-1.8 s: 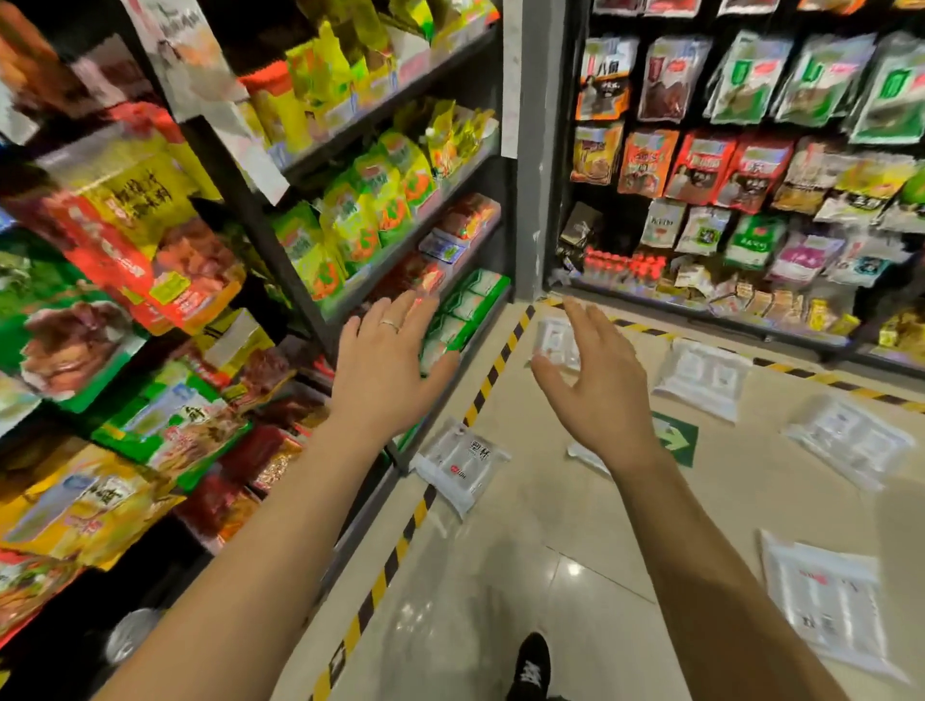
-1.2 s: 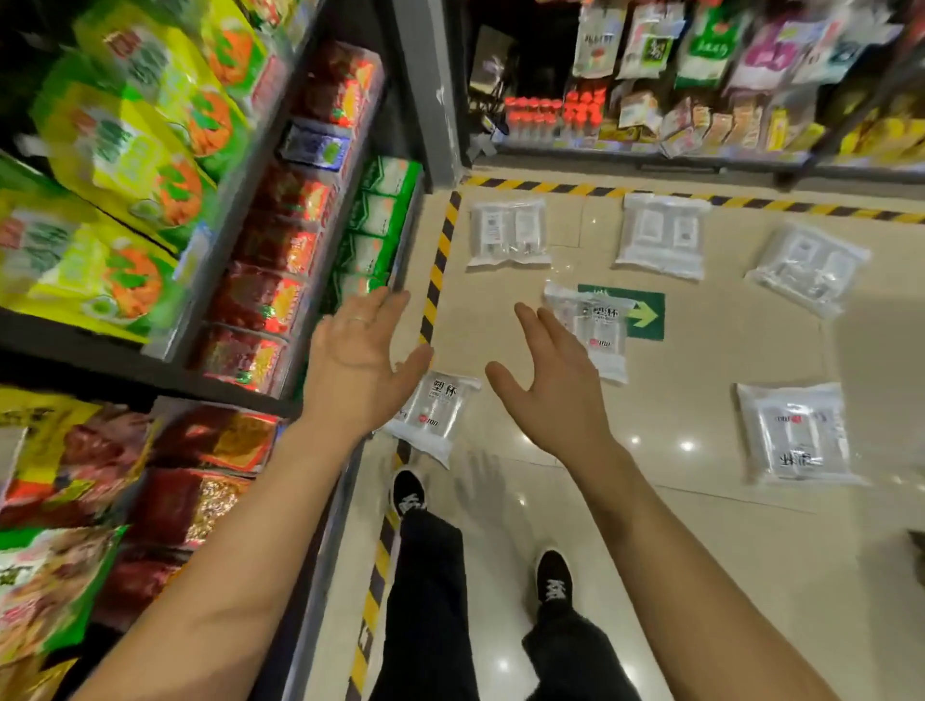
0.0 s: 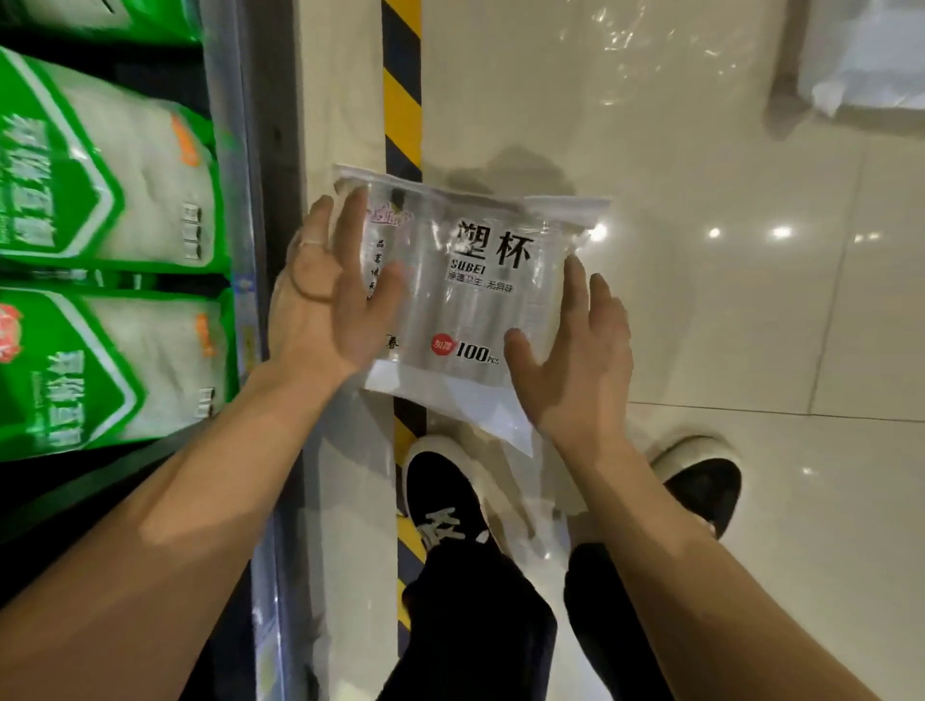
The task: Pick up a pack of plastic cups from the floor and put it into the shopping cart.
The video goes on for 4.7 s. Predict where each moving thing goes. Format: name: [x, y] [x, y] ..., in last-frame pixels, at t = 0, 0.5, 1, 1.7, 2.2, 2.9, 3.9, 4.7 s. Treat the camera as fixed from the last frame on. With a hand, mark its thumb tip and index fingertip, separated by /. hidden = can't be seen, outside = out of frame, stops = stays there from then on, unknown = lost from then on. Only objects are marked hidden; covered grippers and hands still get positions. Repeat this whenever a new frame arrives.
clear pack of plastic cups: [460, 301] [454, 289] outside hidden hidden hidden hidden hidden
left hand: [397, 258]/[349, 192] [389, 259]/[346, 209] outside unknown
right hand: [513, 328]/[575, 261] [499, 304]/[556, 253] outside unknown

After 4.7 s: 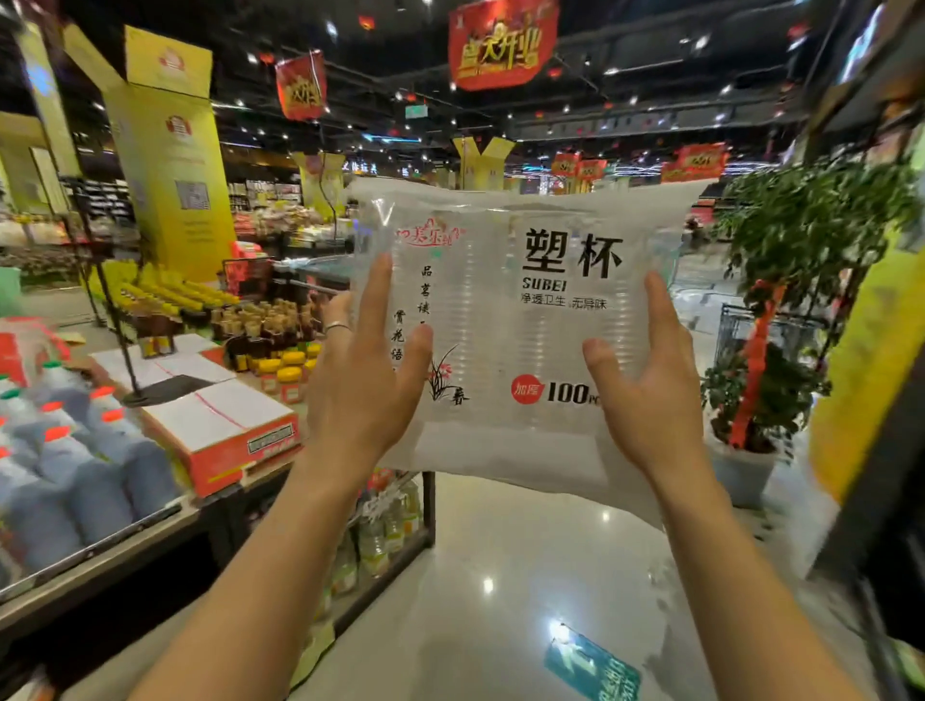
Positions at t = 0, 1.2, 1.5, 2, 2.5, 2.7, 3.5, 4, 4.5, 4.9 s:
clear pack of plastic cups: [513, 332] [564, 253] [596, 243] [624, 240] [618, 236] [613, 231] [613, 234] [608, 232] [580, 234] [560, 239]
left hand: [424, 322]/[384, 248] [534, 249]/[521, 224] [568, 239]/[557, 218] [598, 239]/[589, 220] [598, 234]/[589, 219] [594, 230]/[586, 216] [596, 233]/[591, 222] [591, 233]/[586, 222] [565, 237]/[560, 227] [546, 245]/[538, 236]
right hand: [596, 335]/[654, 266] [599, 257]/[623, 231] [625, 245]/[647, 224] [647, 242]/[666, 224] [638, 237]/[654, 222] [632, 233]/[646, 218] [625, 237]/[635, 226] [616, 235]/[624, 225] [588, 237]/[594, 229] [567, 241]/[571, 234]

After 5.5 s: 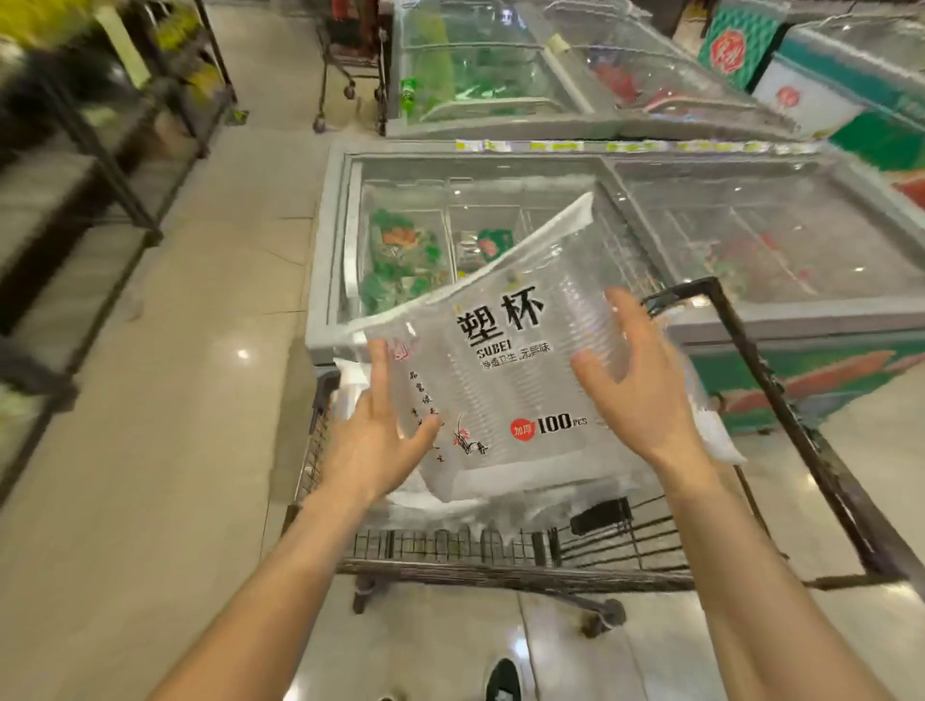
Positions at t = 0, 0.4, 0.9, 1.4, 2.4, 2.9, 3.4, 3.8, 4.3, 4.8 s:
clear pack of plastic cups: [506, 369] [499, 422] [474, 466] [462, 528] [467, 537] [467, 537] hidden hidden hidden hidden
left hand: [441, 413]/[376, 335] [446, 488]/[400, 428] [395, 466]/[392, 431] [406, 457]/[403, 425] [402, 373]/[377, 336] [192, 282]/[102, 201] unknown
right hand: [574, 348]/[606, 282] [542, 414]/[545, 358] [486, 490]/[483, 439] [472, 539]/[452, 520] [455, 390]/[477, 343] [294, 232]/[320, 129] outside unknown

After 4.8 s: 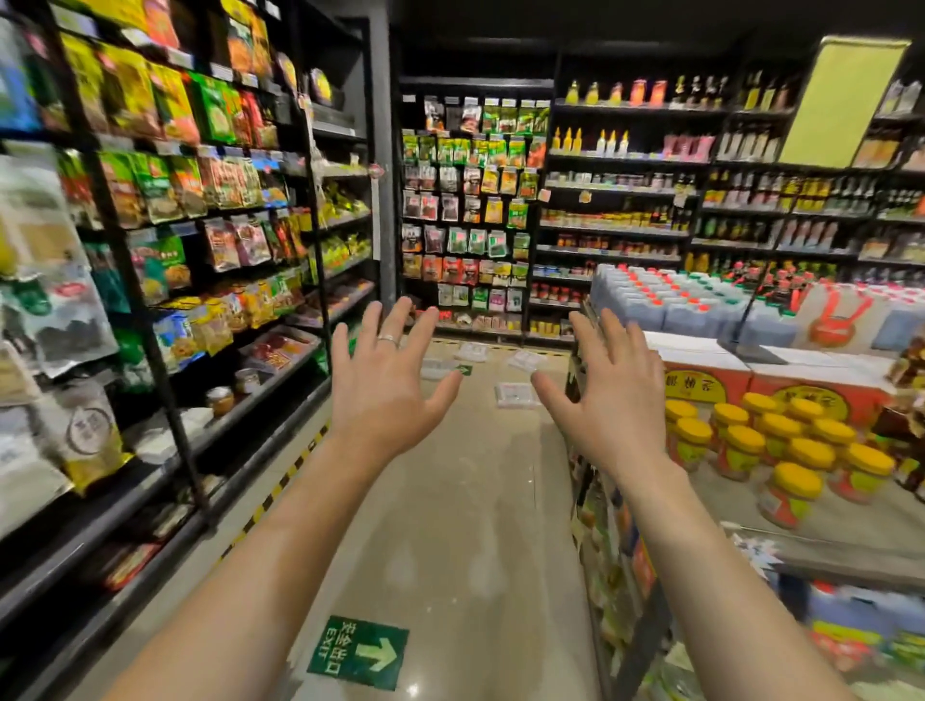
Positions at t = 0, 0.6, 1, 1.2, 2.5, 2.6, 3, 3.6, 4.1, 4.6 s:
left hand: [459, 362]/[432, 300] [466, 312]/[445, 276] [435, 277]/[421, 256] [419, 265]/[410, 244] [449, 232]/[441, 222] [453, 231]/[446, 221] [464, 230]/[460, 219] [466, 225]/[466, 217] [485, 234]/[485, 228] [504, 251]/[502, 249]
right hand: [540, 368]/[578, 312] [522, 311]/[545, 278] [480, 275]/[496, 251] [456, 263]/[473, 241] [470, 237]/[480, 225] [473, 235]/[483, 224] [483, 230]/[493, 221] [481, 229]/[493, 222] [499, 238]/[509, 232] [514, 252]/[522, 250]

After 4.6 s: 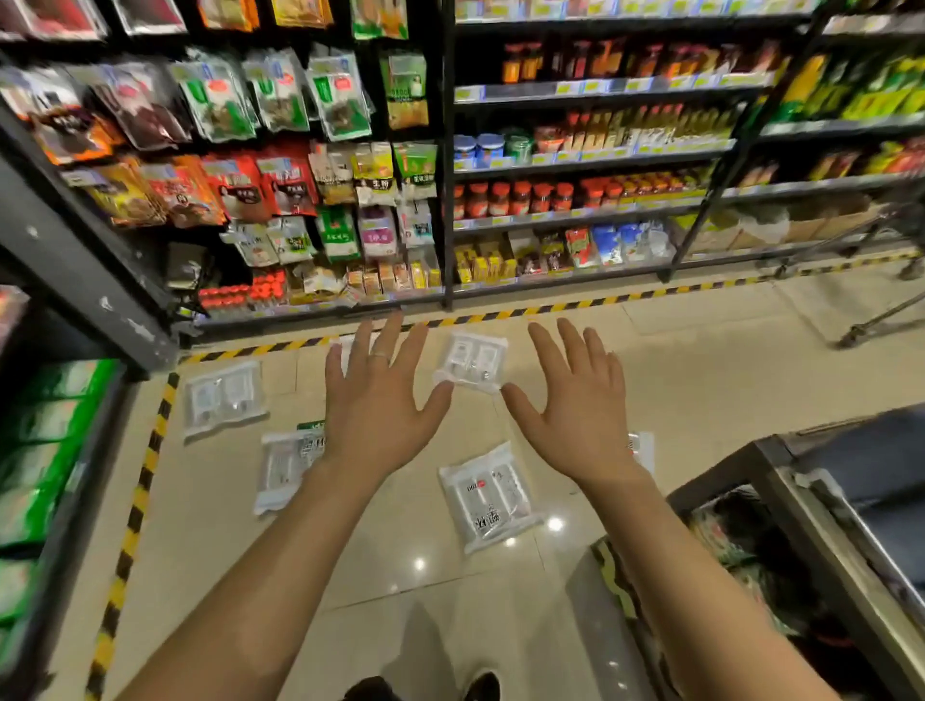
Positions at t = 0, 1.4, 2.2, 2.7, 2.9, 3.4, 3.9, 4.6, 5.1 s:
clear pack of plastic cups: [488, 496] [488, 496] [487, 489] [474, 407] [472, 351] [492, 117] outside outside outside
left hand: [445, 378]/[418, 325] [468, 460]/[448, 448] [465, 500]/[447, 488] [450, 418]/[432, 406] [443, 359]/[425, 345] [442, 114]/[409, 77] outside outside outside
right hand: [512, 380]/[537, 326] [505, 446]/[510, 428] [506, 480]/[515, 462] [497, 402]/[507, 384] [498, 348]/[510, 328] [532, 106]/[561, 56] outside outside unknown

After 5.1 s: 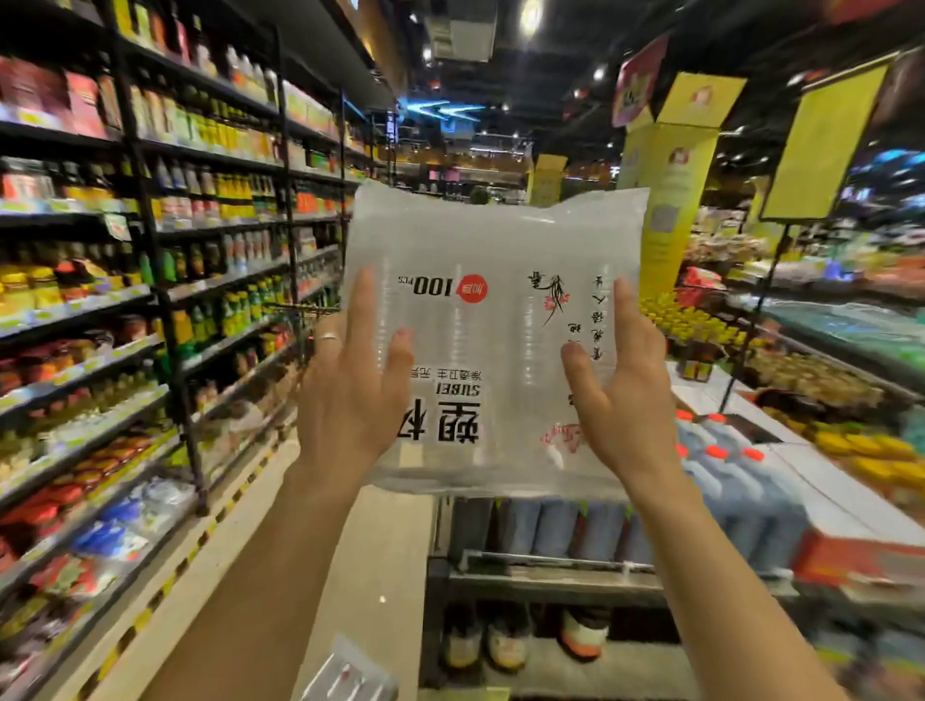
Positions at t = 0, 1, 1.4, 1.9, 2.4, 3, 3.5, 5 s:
clear pack of plastic cups: [491, 344] hidden hidden outside outside outside outside outside

